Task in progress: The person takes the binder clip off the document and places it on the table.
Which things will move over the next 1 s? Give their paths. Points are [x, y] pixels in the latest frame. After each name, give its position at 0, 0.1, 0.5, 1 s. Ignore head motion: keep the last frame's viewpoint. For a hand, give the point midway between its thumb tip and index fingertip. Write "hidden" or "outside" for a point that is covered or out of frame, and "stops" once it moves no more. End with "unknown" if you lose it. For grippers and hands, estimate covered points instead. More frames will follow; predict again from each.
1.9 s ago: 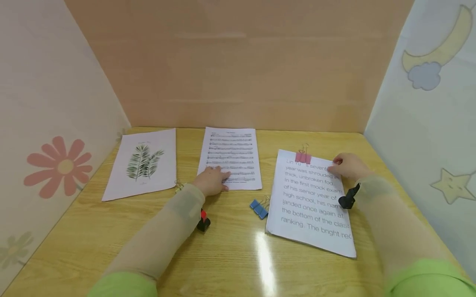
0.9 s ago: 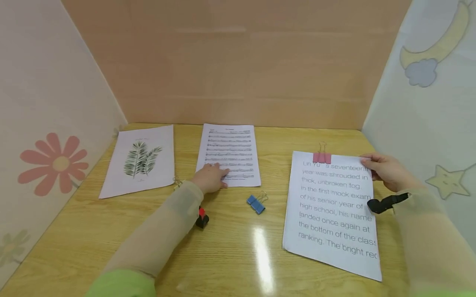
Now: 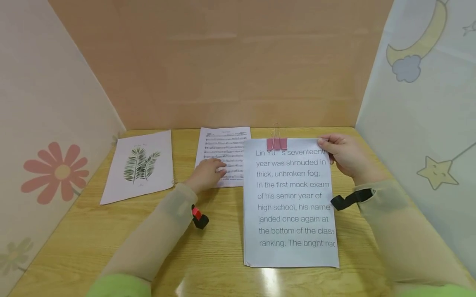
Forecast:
white document with large printed text: [289, 200] [283, 202] [265, 202] [250, 205]
pink binder clip: [277, 144] [270, 145] [252, 144] [236, 147]
left hand: [229, 168] [228, 164] [220, 142] [220, 130]
right hand: [320, 141] [314, 142] [295, 141] [278, 143]

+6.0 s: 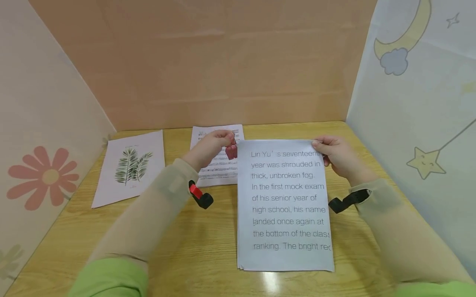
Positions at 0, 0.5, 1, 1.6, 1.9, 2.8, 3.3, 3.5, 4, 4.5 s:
white document with large printed text: [284, 203] [308, 200] [322, 198] [319, 195] [318, 195] [317, 193] [318, 191] [318, 191] [311, 174] [310, 162]
pink binder clip: [232, 151] [253, 164] [267, 173] [270, 180] stops
left hand: [238, 137] [258, 148] [276, 161] [277, 167] [275, 163] [296, 197] [301, 230] [303, 228] [303, 214] [292, 205]
right hand: [314, 143] [345, 144] [359, 147] [351, 149] [347, 149] [346, 154] unknown

